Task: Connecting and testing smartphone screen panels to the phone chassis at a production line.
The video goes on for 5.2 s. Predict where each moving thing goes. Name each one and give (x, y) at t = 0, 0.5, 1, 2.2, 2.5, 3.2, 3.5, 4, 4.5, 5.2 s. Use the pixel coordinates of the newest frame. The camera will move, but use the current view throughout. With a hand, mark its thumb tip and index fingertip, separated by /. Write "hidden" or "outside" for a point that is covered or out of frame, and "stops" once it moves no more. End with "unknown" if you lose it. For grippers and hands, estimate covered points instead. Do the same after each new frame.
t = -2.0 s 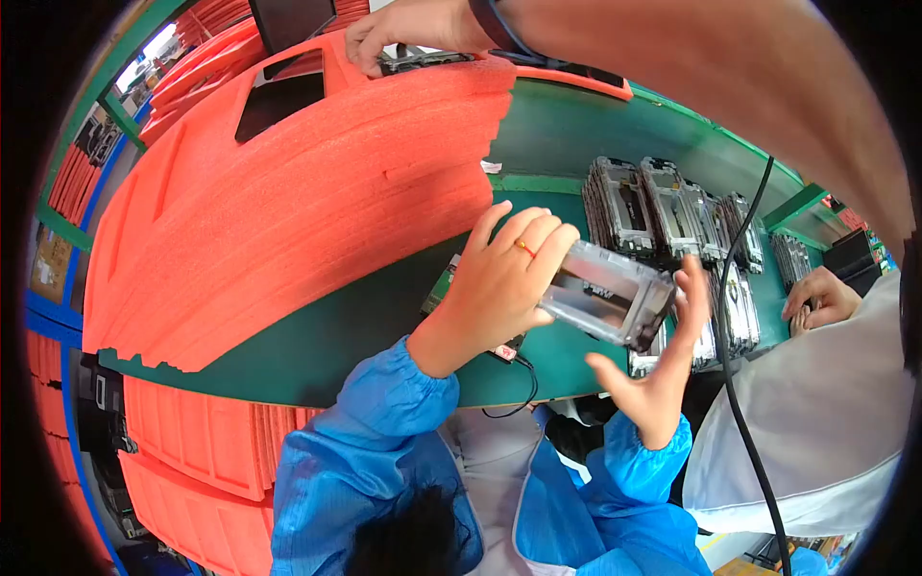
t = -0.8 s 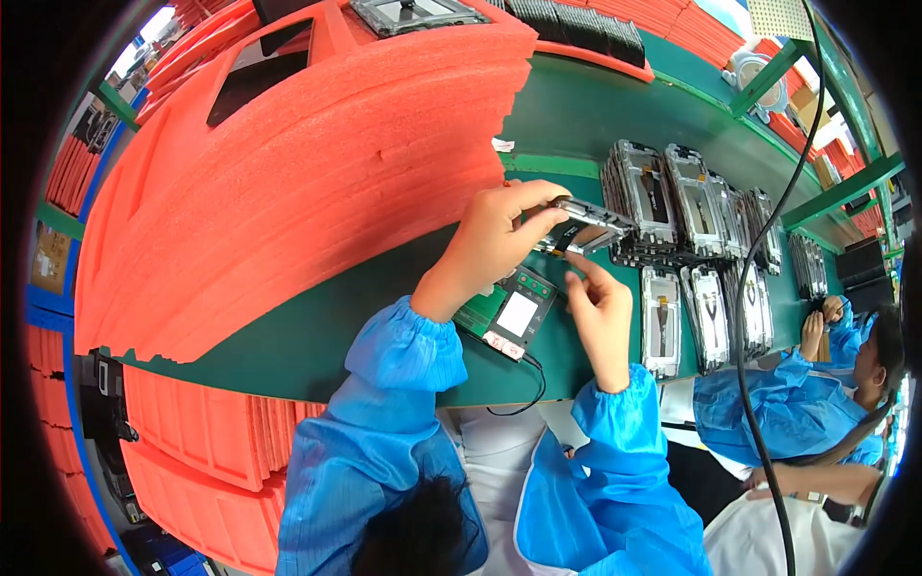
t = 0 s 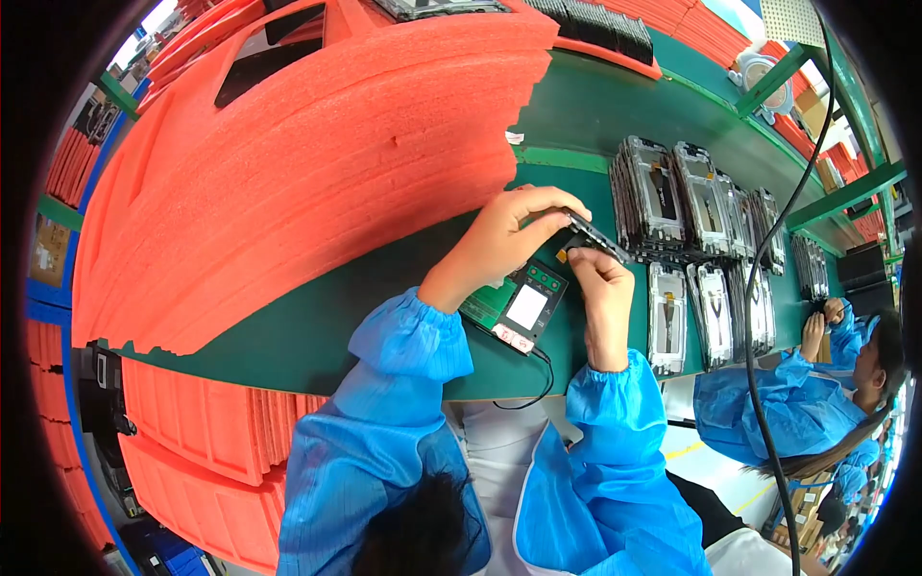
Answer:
smartphone screen panel: (591, 236) (591, 232) (586, 224) (570, 211) (570, 213) (572, 203) (573, 200) (569, 198) (568, 195) (571, 191)
screen tester with flex cable: (514, 300) (514, 300) (492, 288) (473, 327) stops
left hand: (560, 220)/(580, 217) (556, 222)/(578, 208) (540, 303)/(540, 260) (518, 252)/(517, 252) (521, 253)/(517, 255) (519, 248)/(518, 251) (523, 244)/(519, 250) (526, 244)/(520, 250) (522, 241)/(522, 242) (526, 238)/(527, 236)
right hand: (572, 253)/(566, 253) (577, 243)/(581, 238) (571, 236)/(566, 242) (552, 235)/(549, 246) (550, 234)/(549, 238) (545, 230)/(543, 232) (547, 227)/(545, 230) (541, 224)/(539, 229) stops

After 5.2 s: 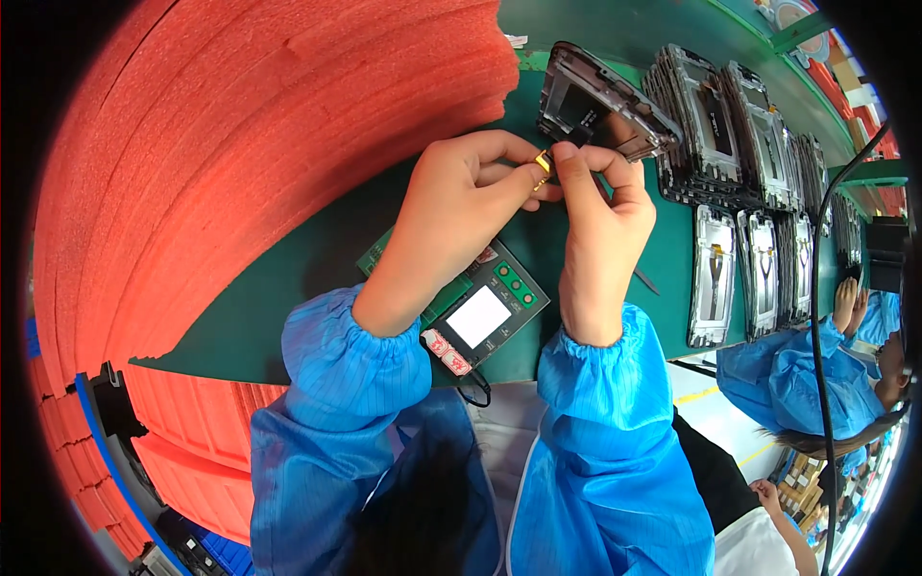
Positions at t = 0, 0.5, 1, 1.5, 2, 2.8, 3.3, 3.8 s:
smartphone screen panel: (605, 105) (604, 109) (605, 104) (595, 113) (586, 131) (574, 177) (574, 204) (583, 197)
left hand: (541, 170)/(541, 167) (539, 167)/(546, 165) (544, 163)/(547, 162) (538, 166)/(541, 165) (539, 168)/(546, 167) (496, 153)/(515, 126) (511, 263)/(521, 228) (519, 369)/(523, 312)
right hand: (563, 151)/(557, 155) (564, 153)/(559, 162) (568, 153)/(560, 156) (555, 166)/(557, 164) (556, 172)/(552, 165) (582, 194)/(563, 186) (618, 190)/(587, 195) (622, 208)/(595, 207)

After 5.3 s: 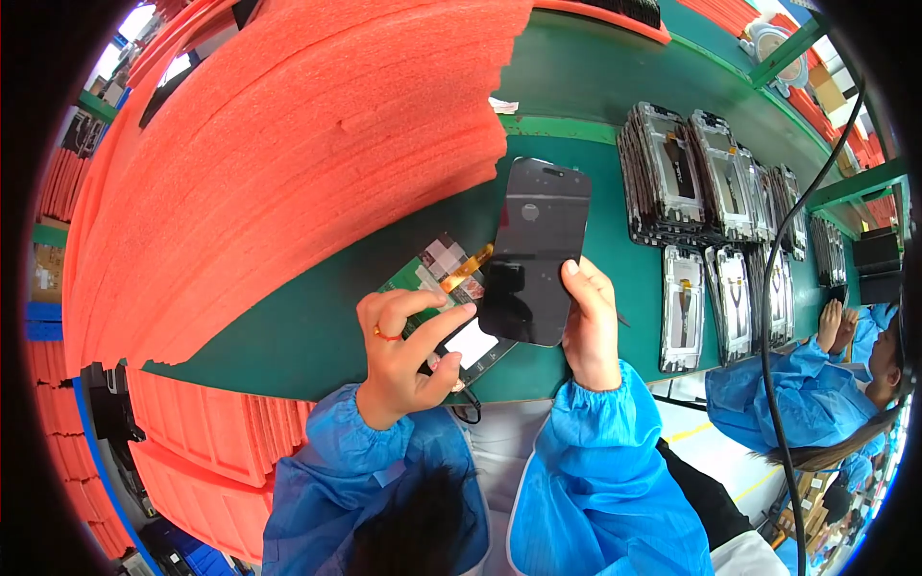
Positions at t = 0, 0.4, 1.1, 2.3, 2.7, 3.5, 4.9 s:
smartphone screen panel: (536, 252) (528, 250) (528, 253) (515, 243) (518, 246) (507, 241) (518, 238)
left hand: (458, 352)/(468, 315) (444, 326)/(454, 291) (501, 198)/(506, 185) (473, 190)/(484, 188) (476, 192)/(485, 190) (458, 184)/(474, 184) (466, 182)/(482, 188)
right hand: (569, 261)/(536, 251) (561, 266)/(527, 258) (558, 266)/(528, 261) (534, 305)/(533, 264) (543, 312)/(529, 275) (586, 301)/(565, 280) (521, 248)/(522, 243)

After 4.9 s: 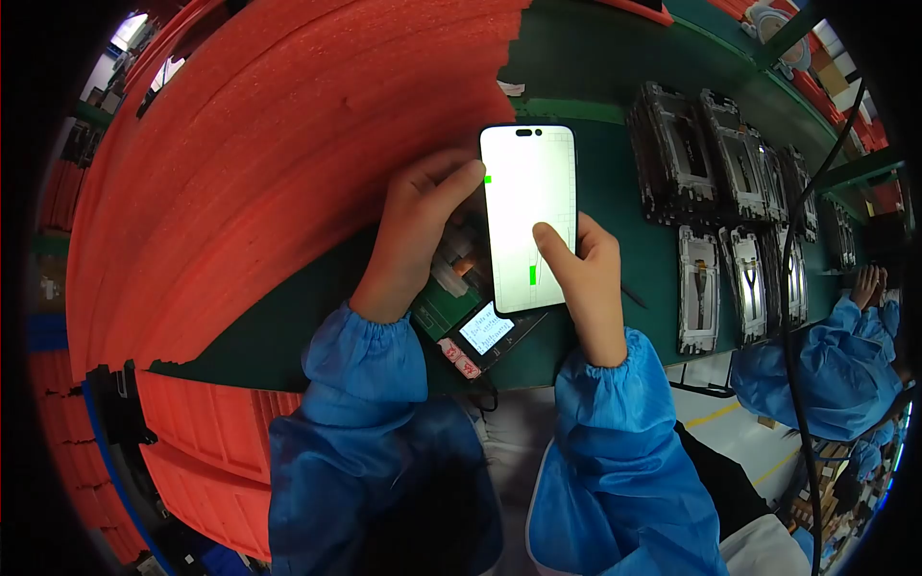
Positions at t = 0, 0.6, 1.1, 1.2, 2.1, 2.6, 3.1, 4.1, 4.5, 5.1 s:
smartphone screen panel: (530, 219) (525, 218) (518, 209) (518, 210) (519, 213) (521, 204) (520, 206) (573, 201) (585, 227) (589, 147)
left hand: (475, 163)/(491, 169) (471, 162)/(489, 164) (460, 156)/(477, 154) (460, 157)/(477, 154) (464, 158)/(481, 156) (465, 158)/(480, 154) (464, 162)/(480, 159) (511, 198)/(524, 153) (525, 200)/(543, 183) (510, 185)/(509, 177)
right hand: (534, 230)/(533, 225) (529, 262)/(539, 215) (531, 306)/(551, 218) (525, 303)/(552, 216) (561, 299)/(559, 228) (571, 301)/(559, 238) (566, 282)/(568, 224) (600, 239)/(577, 239) (596, 245)/(586, 236) (596, 175)/(587, 179)

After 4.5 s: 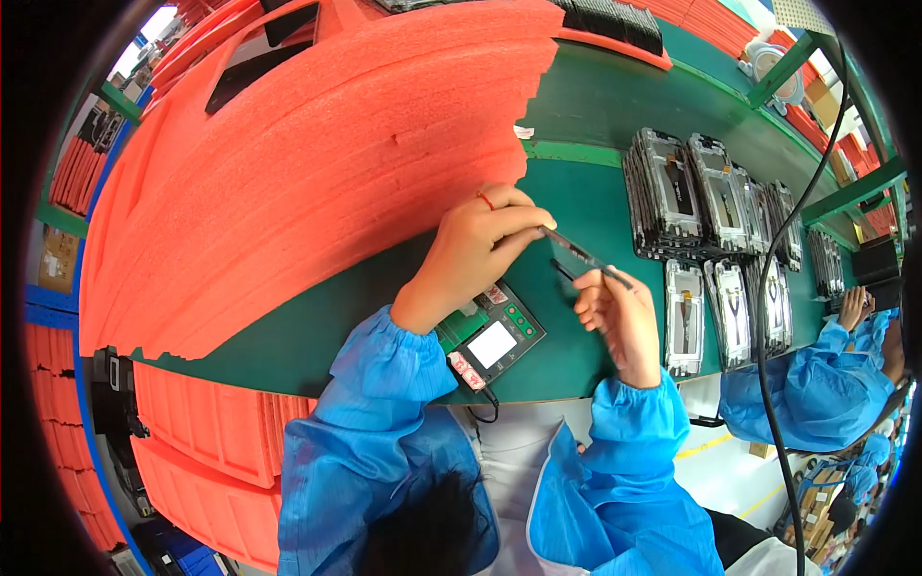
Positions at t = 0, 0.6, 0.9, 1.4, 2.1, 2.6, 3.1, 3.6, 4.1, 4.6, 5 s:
smartphone screen panel: (583, 259) (589, 189) (593, 190) (582, 197) (590, 201) (572, 202) (563, 209) (556, 199) stops
left hand: (533, 233)/(549, 219) (520, 219)/(519, 212) (540, 222)/(536, 225) (541, 223)/(530, 239) (531, 244)/(542, 230) (531, 244)/(550, 223) (540, 260)/(551, 244) (538, 252)/(549, 238) (537, 248)/(548, 236) (532, 248)/(542, 239) (529, 242)/(531, 231)
right hand: (592, 276)/(584, 268) (595, 213)/(586, 217) (598, 213)/(589, 215) (589, 222)/(587, 216) (591, 227)/(588, 223) (574, 224)/(573, 220) (567, 238)/(570, 236) (561, 230)/(567, 225) (560, 228)/(566, 225) (557, 230)/(562, 227) (563, 232)/(584, 204)

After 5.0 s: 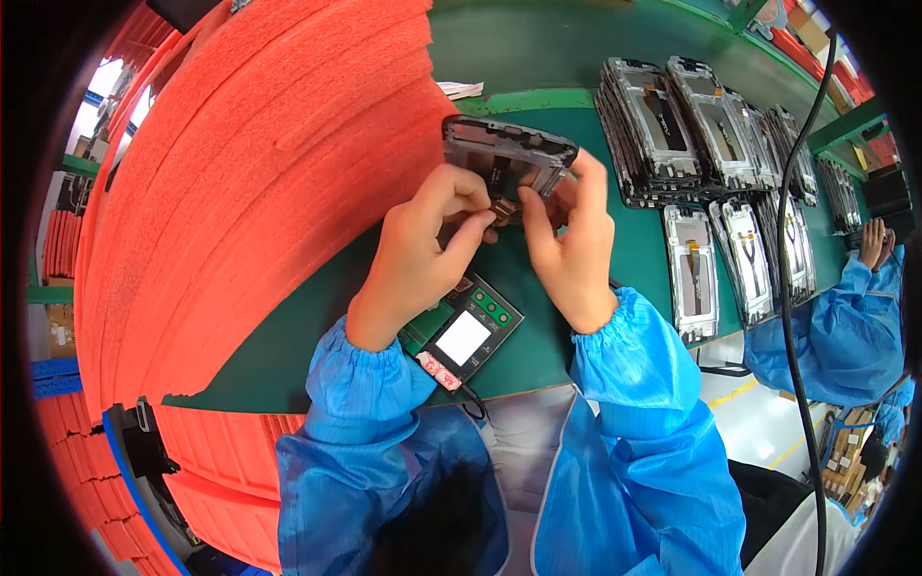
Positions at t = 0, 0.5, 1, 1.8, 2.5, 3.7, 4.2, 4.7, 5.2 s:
smartphone screen panel: (507, 163) (500, 166) (489, 194) (525, 148) (390, 299) (123, 183) (104, 182) (85, 206) (85, 206)
smartphone screen panel: (691, 272) (691, 272) (691, 272) (691, 272) (691, 272) (691, 272) (691, 272) (703, 263) (606, 202)
left hand: (484, 214)/(482, 202) (477, 214)/(462, 201) (470, 203)/(458, 194) (472, 205)/(465, 208) (315, 319)/(369, 261) (119, 189)/(96, 173) (96, 191)/(98, 165) (117, 281)/(112, 249) (528, 233)/(537, 204)
right hand: (527, 194)/(545, 157) (541, 187)/(577, 142) (519, 205)/(504, 169) (531, 170)/(526, 164) (440, 290)/(354, 308) (463, 221)/(421, 191) (677, 303)/(725, 267) (725, 306)/(695, 254) (595, 293)/(623, 187)

